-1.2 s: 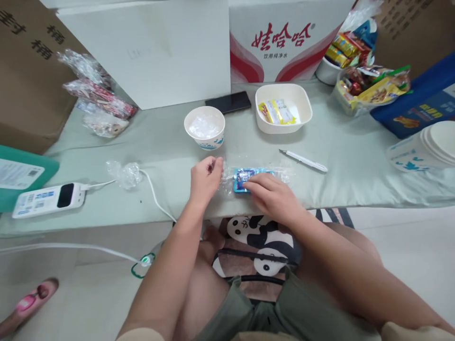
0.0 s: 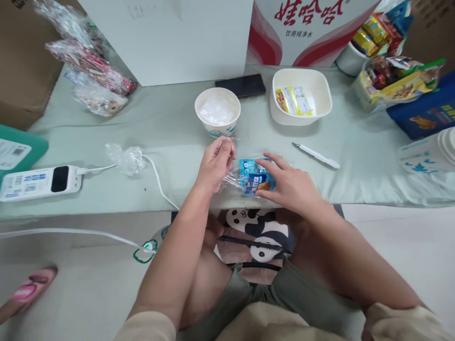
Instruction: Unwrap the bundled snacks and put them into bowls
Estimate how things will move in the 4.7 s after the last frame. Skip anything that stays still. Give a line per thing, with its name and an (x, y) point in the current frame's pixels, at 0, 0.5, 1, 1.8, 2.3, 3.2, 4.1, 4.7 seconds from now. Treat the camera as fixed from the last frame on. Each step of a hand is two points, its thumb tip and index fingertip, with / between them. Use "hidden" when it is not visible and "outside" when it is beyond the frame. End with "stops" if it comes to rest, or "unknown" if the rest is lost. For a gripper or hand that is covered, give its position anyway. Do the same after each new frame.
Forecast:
blue snack packets: (256, 176) (248, 169) (248, 175) (258, 182) (272, 171) (334, 140) (369, 154) (349, 160)
clear plastic wrap sheet: (238, 174) (236, 175) (231, 175) (232, 168) (242, 162) (258, 178) stops
left hand: (232, 133)/(231, 153) (227, 125)/(229, 151) (216, 124)/(226, 153) (207, 128)/(213, 151) (224, 138)/(224, 154) (227, 149)/(225, 162) (231, 150)/(229, 162) (233, 150)/(230, 161)
right hand: (258, 189)/(256, 163) (250, 181)/(245, 152) (249, 184)/(251, 167) (262, 186)/(261, 179) (272, 175)/(266, 163) (356, 133)/(338, 129) (381, 147)/(368, 152) (347, 159)/(351, 162)

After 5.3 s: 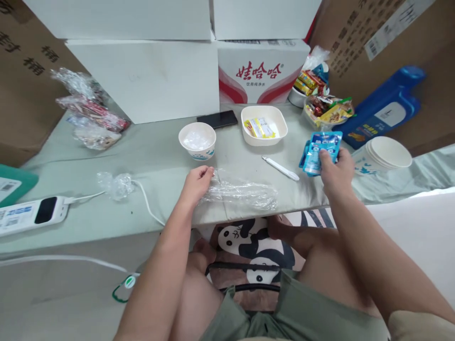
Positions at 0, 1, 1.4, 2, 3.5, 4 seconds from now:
blue snack packets: (320, 152) (271, 120) stops
clear plastic wrap sheet: (240, 194) (236, 187) (231, 184) (238, 188) (253, 189) (257, 187)
left hand: (213, 167)/(212, 179) (208, 164)/(208, 176) (192, 159)/(194, 170) (193, 165)/(183, 154) (223, 181)/(219, 182) (217, 182)/(201, 177)
right hand: (322, 149)/(323, 150) (262, 196)/(258, 202) (265, 197)/(274, 209) (264, 199)/(271, 211) (281, 169)/(284, 170) (307, 161)/(304, 166)

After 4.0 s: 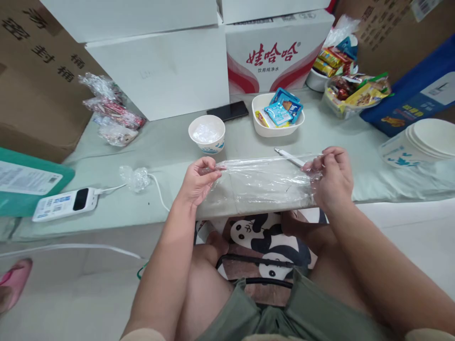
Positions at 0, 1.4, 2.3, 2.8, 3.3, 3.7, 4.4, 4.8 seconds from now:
clear plastic wrap sheet: (266, 180) (244, 183) (249, 176) (260, 184) (255, 183) (247, 186) (265, 188) (255, 199)
left hand: (224, 175)/(209, 170) (207, 165)/(198, 164) (208, 154)/(205, 160) (211, 163)/(208, 159) (223, 165)/(216, 155) (221, 165)/(213, 163) (231, 160)/(245, 166) (252, 175)/(248, 172)
right hand: (325, 151)/(321, 157) (287, 181)/(287, 169) (293, 159)/(300, 164) (310, 183)/(314, 197) (302, 188)/(290, 191) (324, 167)/(313, 169) (268, 174)/(268, 177) (270, 174)/(268, 171)

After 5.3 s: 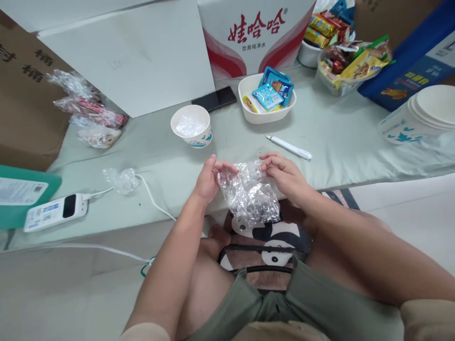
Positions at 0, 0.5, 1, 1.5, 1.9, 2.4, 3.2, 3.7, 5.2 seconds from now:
clear plastic wrap sheet: (249, 191) (252, 178) (238, 165) (240, 167) (237, 175) (197, 115) hidden hidden hidden
round paper bowl with blue print: (191, 126) (191, 126) (191, 126) (191, 126) (191, 126) (191, 126) (210, 157) (206, 157) (230, 136)
crumpled clear plastic wrap ball: (122, 180) (122, 180) (122, 180) (122, 180) (122, 180) (122, 180) (119, 160) (213, 162) hidden
left hand: (223, 158)/(234, 171) (246, 181)/(248, 171) (234, 164)/(223, 151) (235, 173)/(234, 150) (226, 174)/(230, 172) (131, 169)/(122, 158) (117, 168)/(99, 157) (216, 166)/(213, 162) (217, 152)/(211, 164)
right hand: (267, 169)/(262, 171) (257, 165)/(266, 141) (255, 160)/(265, 139) (250, 174)/(243, 156) (244, 175)/(245, 174) (207, 126)/(203, 127) (209, 175)/(208, 173) (223, 164)/(220, 160) (265, 169)/(270, 172)

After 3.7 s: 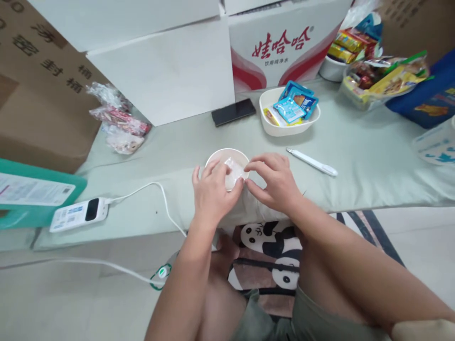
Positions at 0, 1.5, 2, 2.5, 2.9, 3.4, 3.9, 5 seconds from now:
round paper bowl with blue print: (227, 170) (253, 144) stops
plastic-wrapped white and brown snack bundle: (124, 142) (124, 142) (124, 142) (124, 142) (124, 142) (129, 152) (163, 164) (268, 173)
left hand: (238, 179)/(234, 174) (239, 165)/(233, 177) (268, 181)/(257, 188) (265, 184)/(250, 189) (198, 172)/(187, 188) (144, 178)/(146, 196) (142, 179)/(146, 198) (263, 174)/(261, 188)
right hand: (247, 178)/(244, 174) (289, 185)/(295, 189) (278, 198)/(295, 204) (273, 205)/(286, 217) (242, 207)/(261, 215) (119, 163)/(109, 150) (170, 178)/(155, 175) (278, 191)/(263, 179)

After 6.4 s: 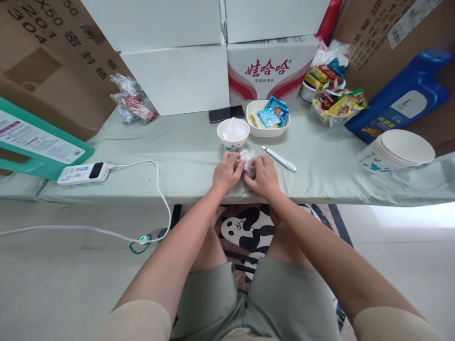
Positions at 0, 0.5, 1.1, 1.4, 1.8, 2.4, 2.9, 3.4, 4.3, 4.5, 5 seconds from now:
plastic-wrapped white and brown snack bundle: (246, 161) (246, 158) (247, 159) (249, 162) (248, 162) (248, 164) (251, 164) (251, 164) (245, 168) (242, 167) (244, 171)
white utility knife: (279, 158) (279, 158) (279, 158) (276, 155) (285, 154) (284, 151) (262, 174) (285, 160) (290, 166) stops
left hand: (241, 163)/(241, 159) (245, 167)/(242, 153) (243, 163)/(242, 157) (243, 162)/(243, 160) (242, 161)/(237, 153) (240, 161)/(237, 160) (241, 161)/(240, 162) (246, 167)/(243, 155) (219, 154)/(222, 152) (217, 153)/(220, 153) (225, 177)/(225, 177)
right hand: (246, 173)/(249, 164) (252, 169)/(244, 162) (252, 169)/(246, 161) (278, 160)/(280, 151) (286, 161)/(284, 161) (287, 161)/(283, 157) (271, 184)/(264, 177) (277, 169)/(278, 156) (274, 172)/(268, 165) (259, 174)/(259, 161) (258, 192)/(255, 194)

